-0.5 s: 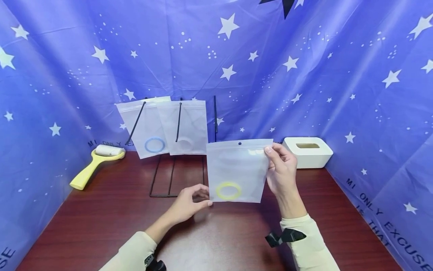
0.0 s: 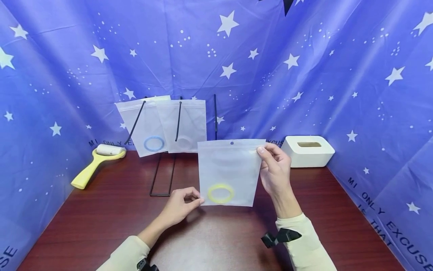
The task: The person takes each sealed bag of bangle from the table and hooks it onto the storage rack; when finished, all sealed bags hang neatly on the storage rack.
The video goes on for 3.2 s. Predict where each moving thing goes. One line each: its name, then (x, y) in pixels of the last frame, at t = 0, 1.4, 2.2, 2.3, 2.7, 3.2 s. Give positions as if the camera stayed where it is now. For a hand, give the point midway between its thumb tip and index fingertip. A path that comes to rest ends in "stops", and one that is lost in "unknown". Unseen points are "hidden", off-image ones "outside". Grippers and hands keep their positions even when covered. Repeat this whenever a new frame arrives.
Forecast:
translucent sealed bag with yellow bangle: (229, 172) (215, 159) (215, 145) (214, 143) (214, 135) (214, 128)
left hand: (206, 202) (193, 189) (194, 172) (195, 170) (195, 162) (197, 153)
right hand: (263, 148) (247, 134) (243, 120) (243, 118) (240, 111) (240, 105)

